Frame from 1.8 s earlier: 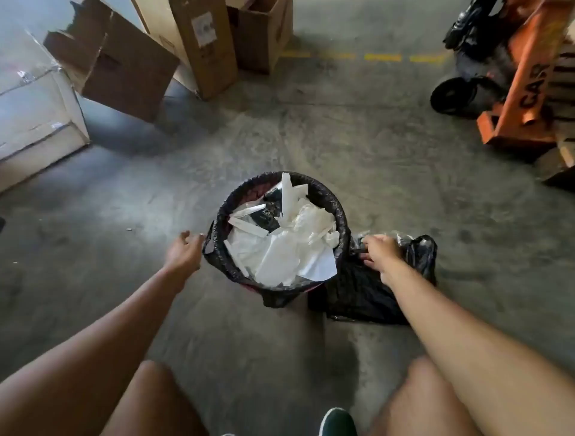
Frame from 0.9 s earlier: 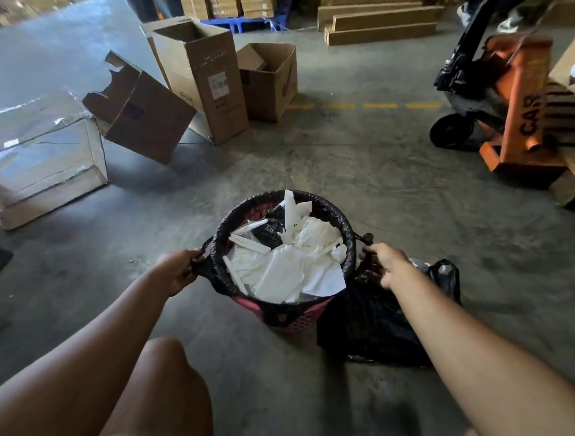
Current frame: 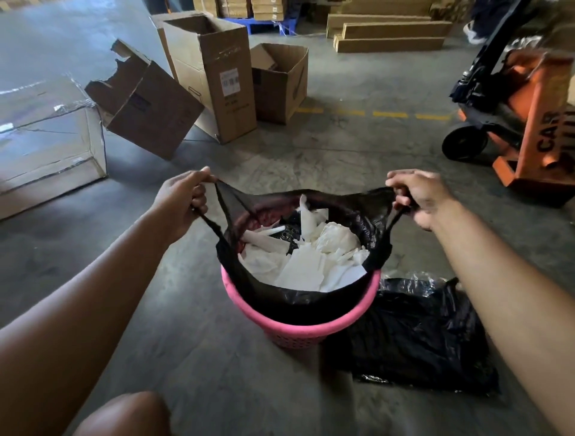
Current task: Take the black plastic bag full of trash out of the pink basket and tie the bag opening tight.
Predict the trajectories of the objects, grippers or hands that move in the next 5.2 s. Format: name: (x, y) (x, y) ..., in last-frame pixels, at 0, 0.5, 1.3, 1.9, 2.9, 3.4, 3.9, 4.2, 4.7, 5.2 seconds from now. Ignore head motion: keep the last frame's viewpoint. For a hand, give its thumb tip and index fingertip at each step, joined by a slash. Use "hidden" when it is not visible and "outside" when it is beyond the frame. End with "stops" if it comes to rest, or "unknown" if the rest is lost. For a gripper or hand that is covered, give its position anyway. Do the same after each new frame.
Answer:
black trash bag filled with white scraps: (301, 252) (295, 265) (299, 280) (301, 273) (299, 284) (303, 282) (305, 282) (305, 277) (304, 277) (310, 281)
left hand: (209, 172)/(213, 182) (168, 201)/(167, 210) (312, 215)/(310, 241) (295, 202)/(310, 228) (305, 251)/(300, 256) (304, 259)/(301, 257) (297, 249)/(299, 239) (283, 248)/(272, 257) (259, 258)/(254, 262) (327, 244)/(331, 251)
right hand: (386, 187)/(389, 180) (430, 203)/(432, 207) (321, 210)/(313, 205) (332, 213)/(329, 210) (318, 237)/(303, 236) (312, 231)/(297, 226) (318, 227)/(311, 216) (327, 244)/(330, 243) (366, 251)/(367, 251) (326, 222)/(333, 222)

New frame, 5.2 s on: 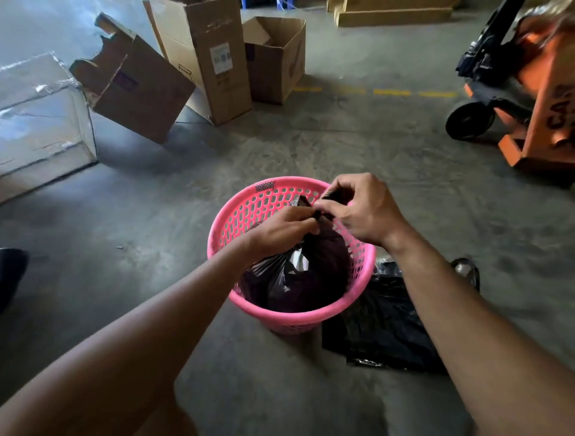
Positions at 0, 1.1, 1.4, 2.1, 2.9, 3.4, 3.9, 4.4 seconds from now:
left hand: (316, 225)/(321, 233) (302, 236)/(307, 210) (287, 222)/(308, 209) (288, 217)/(289, 215) (295, 232)/(287, 232) (298, 249)/(301, 237) (273, 254)/(280, 237) (299, 229)/(292, 228)
right hand: (314, 202)/(323, 202) (312, 249)/(312, 248) (310, 244)/(309, 238) (309, 241)/(302, 231) (314, 235)/(315, 233) (329, 243)/(328, 243) (356, 232)/(375, 225) (366, 234)/(372, 234)

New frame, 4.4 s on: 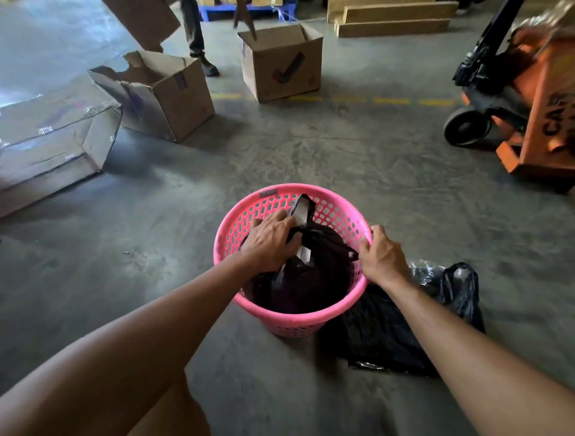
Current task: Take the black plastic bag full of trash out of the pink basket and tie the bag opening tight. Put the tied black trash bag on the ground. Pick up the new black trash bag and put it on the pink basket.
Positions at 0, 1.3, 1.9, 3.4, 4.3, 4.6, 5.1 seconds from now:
black trash bag filled with white scraps: (301, 268) outside outside outside hidden hidden hidden
pink perforated plastic basket: (293, 316) (184, 260) hidden hidden (279, 252) (290, 249) (304, 248)
left hand: (300, 235)/(293, 234) outside outside outside (311, 328)/(314, 276) (331, 317)/(326, 297) (338, 312)/(327, 296)
right hand: (365, 239)/(371, 239) (70, 239)/(64, 194) (36, 257)/(22, 231) outside (283, 177)/(284, 179) (409, 219)/(409, 224) (436, 334)/(480, 364)

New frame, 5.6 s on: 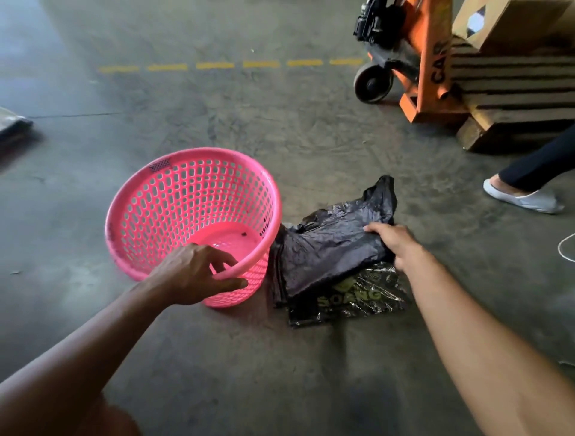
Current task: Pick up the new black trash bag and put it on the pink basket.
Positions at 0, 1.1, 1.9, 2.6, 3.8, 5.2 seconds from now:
pink perforated plastic basket: (198, 225) (197, 267) stops
empty black plastic bag with handles: (334, 245) (248, 137) (197, 239) (189, 190) (190, 250) (204, 239)
left hand: (247, 281)/(239, 269) (159, 161)/(141, 147) (153, 210)/(158, 211) (88, 195)/(91, 183) (88, 292)/(72, 268) (89, 184)/(82, 194)
right hand: (361, 230)/(366, 233) (318, 126)/(332, 103) (234, 213)/(238, 200) (260, 176)/(261, 166) (291, 225)/(270, 218) (280, 170)/(282, 175)

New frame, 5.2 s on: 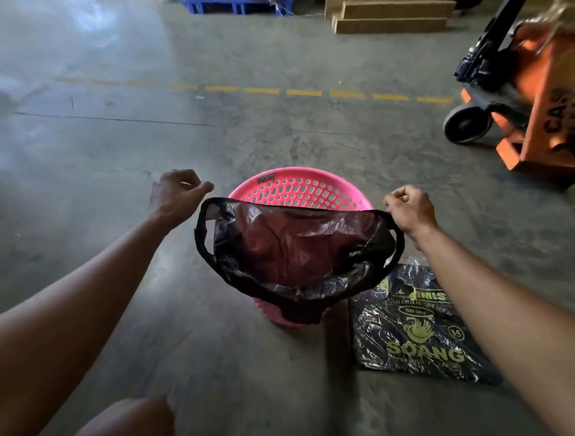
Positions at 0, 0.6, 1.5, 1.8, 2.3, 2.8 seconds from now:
pink perforated plastic basket: (298, 202) (296, 195) (293, 261) (293, 248) (297, 252) (299, 252)
empty black plastic bag with handles: (298, 254) (296, 256) (294, 274) (295, 245) (298, 247) (299, 246)
left hand: (212, 185)/(204, 193) (250, 200)/(243, 199) (237, 207)/(242, 207) (222, 204)/(235, 215) (237, 233)/(242, 226) (239, 235)/(242, 229)
right hand: (383, 200)/(383, 205) (346, 202)/(353, 205) (347, 197)/(351, 199) (359, 192)/(353, 203) (363, 231)/(374, 215) (369, 232)/(376, 213)

